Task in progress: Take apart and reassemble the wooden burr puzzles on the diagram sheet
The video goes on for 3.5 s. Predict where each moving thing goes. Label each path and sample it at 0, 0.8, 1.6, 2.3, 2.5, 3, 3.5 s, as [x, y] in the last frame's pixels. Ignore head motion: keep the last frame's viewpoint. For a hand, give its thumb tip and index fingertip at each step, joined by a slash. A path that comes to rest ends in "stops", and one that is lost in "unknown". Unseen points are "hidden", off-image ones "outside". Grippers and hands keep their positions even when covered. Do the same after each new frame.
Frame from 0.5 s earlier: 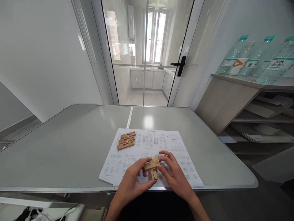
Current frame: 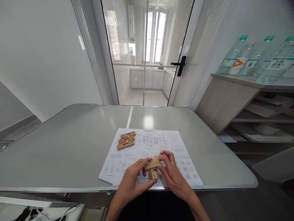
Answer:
light notched wooden puzzle piece: [152, 165] [153, 165] [153, 165] [160, 158] [163, 162] [162, 160] [159, 163]
grooved wooden puzzle piece: [153, 172] [154, 172] [154, 173] [150, 164] [147, 162] [148, 162] [150, 168]
left hand: [155, 180]/[154, 160] [154, 181]/[154, 160] [154, 181]/[154, 161] [151, 174]/[149, 156] [149, 169]/[146, 153] [148, 169]/[149, 153] [151, 180]/[155, 157]
right hand: [161, 165]/[157, 164] [161, 165]/[158, 165] [160, 165]/[158, 167] [168, 156]/[165, 159] [168, 156]/[165, 157] [162, 158]/[162, 152] [159, 161]/[156, 152]

